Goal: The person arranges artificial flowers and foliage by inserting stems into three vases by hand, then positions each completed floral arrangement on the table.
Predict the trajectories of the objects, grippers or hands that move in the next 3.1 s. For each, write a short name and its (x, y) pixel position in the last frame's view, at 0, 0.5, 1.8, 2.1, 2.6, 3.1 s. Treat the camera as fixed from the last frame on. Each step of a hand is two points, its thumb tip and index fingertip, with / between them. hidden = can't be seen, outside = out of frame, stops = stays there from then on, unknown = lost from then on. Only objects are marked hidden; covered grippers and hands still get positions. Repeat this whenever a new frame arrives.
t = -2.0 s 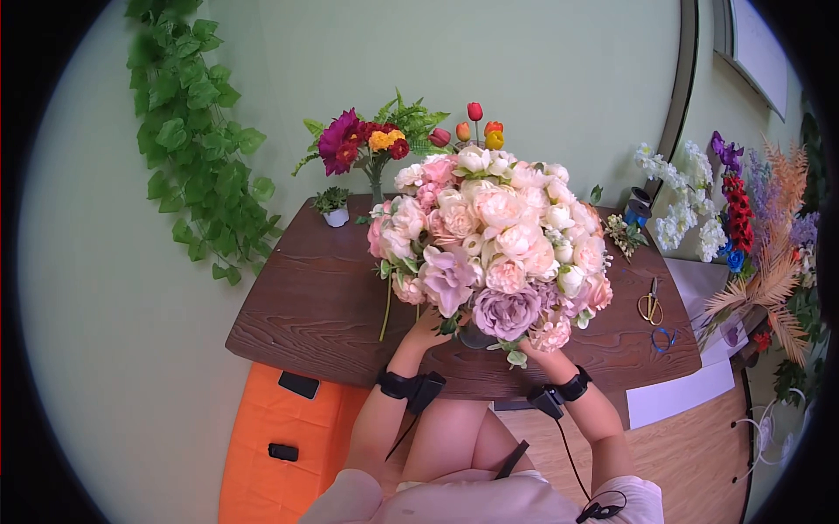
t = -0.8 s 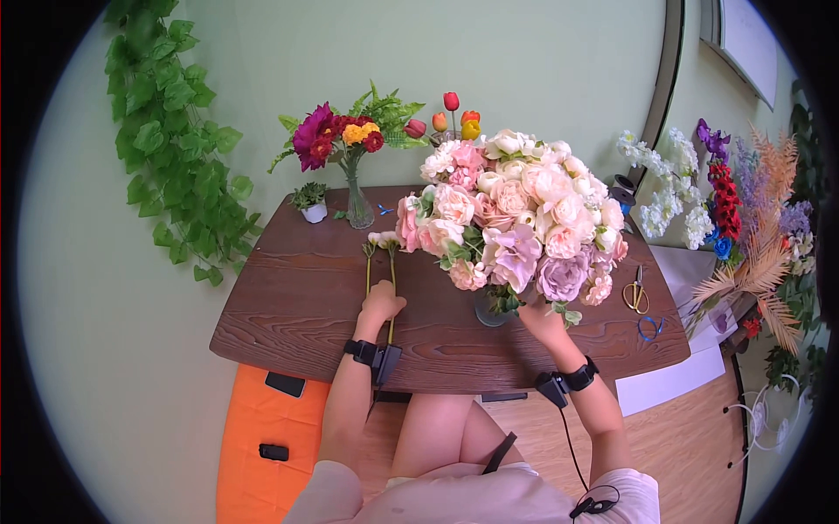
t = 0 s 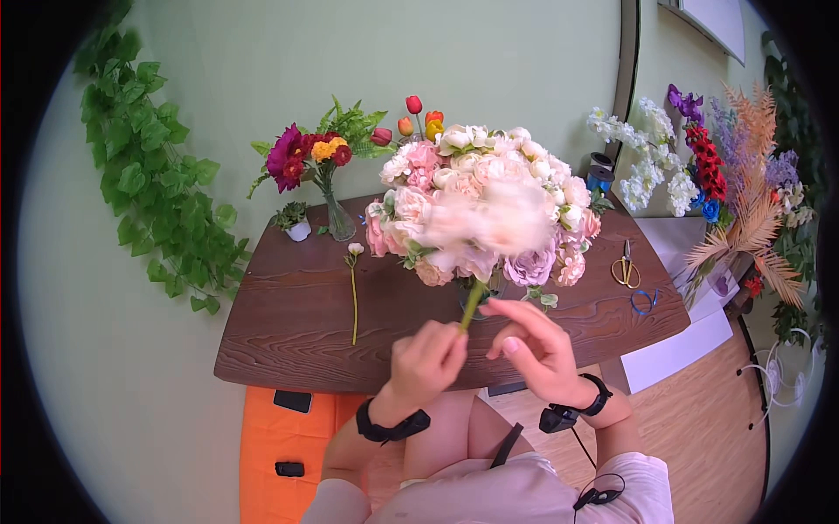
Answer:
vase of pink, white and lilac flowers: (482, 214) (482, 214) (461, 230) (459, 222) stops
pale pink flower stem with several blooms: (480, 279) (612, 301) (664, 157) (623, 100) (591, 79) (542, 92)
left hand: (461, 334)/(459, 331) (485, 304)/(475, 300) (398, 314)/(393, 298) (363, 217)/(371, 202) (474, 270)/(463, 229) (469, 283)/(465, 240)
right hand: (508, 337)/(492, 308) (612, 301)/(600, 294) (705, 154)/(688, 135) (659, 91)/(644, 89) (609, 69)/(595, 76) (518, 116)/(526, 115)

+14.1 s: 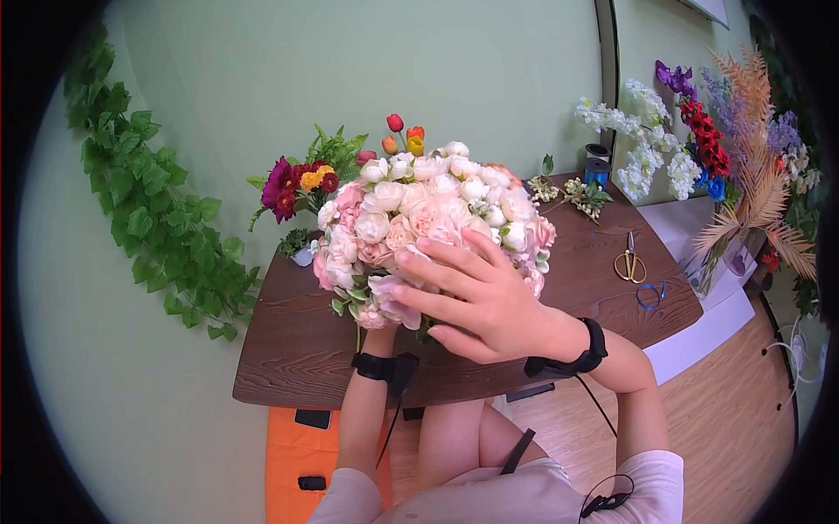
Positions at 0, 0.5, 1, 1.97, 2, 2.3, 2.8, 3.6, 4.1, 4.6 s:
vase of pink, white and lilac flowers: (435, 238) (435, 238) (435, 238) (435, 238) (435, 238) (435, 238) (433, 248) (421, 255) stops
single white bud flower stem: (359, 334) (359, 334) (409, 329) (520, 313) (533, 325) (585, 330) (625, 241) (475, 257) (546, 205) (541, 177)
right hand: (443, 323)/(407, 290) (518, 282)/(501, 246) (524, 311)/(509, 276) (493, 363)/(482, 323) (493, 363)/(482, 323) (593, 315)/(560, 325) (670, 258)/(640, 242) (461, 252)/(436, 229) (514, 184)/(488, 169) (478, 206)/(465, 212)

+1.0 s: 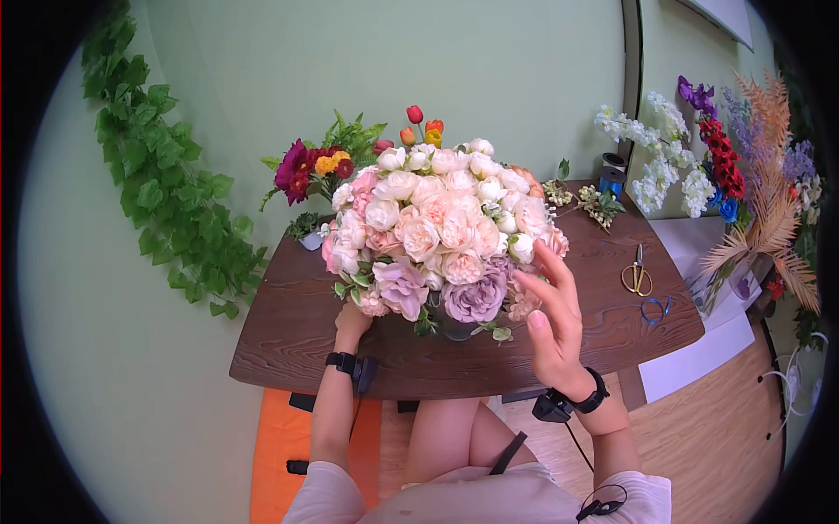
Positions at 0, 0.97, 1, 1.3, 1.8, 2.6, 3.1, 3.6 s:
vase of pink, white and lilac flowers: (443, 238) (443, 238) (443, 238) (443, 238) (445, 242) (432, 248) stops
single white bud flower stem: (415, 320) (528, 314) (540, 327) (592, 337) (638, 251) (488, 253) (565, 207) (563, 179)
left hand: (374, 305)/(356, 297) (437, 351)/(432, 345) (449, 356)/(445, 350) (492, 352)/(492, 327) (460, 275)/(449, 240) (441, 282)/(421, 252) (439, 292)/(427, 257) (445, 294)/(419, 279)
right hand: (531, 312)/(519, 276) (496, 362)/(489, 321) (496, 361)/(489, 320) (600, 322)/(566, 330) (679, 273)/(652, 254) (474, 248)/(450, 223) (534, 184)/(509, 166) (497, 202)/(483, 208)

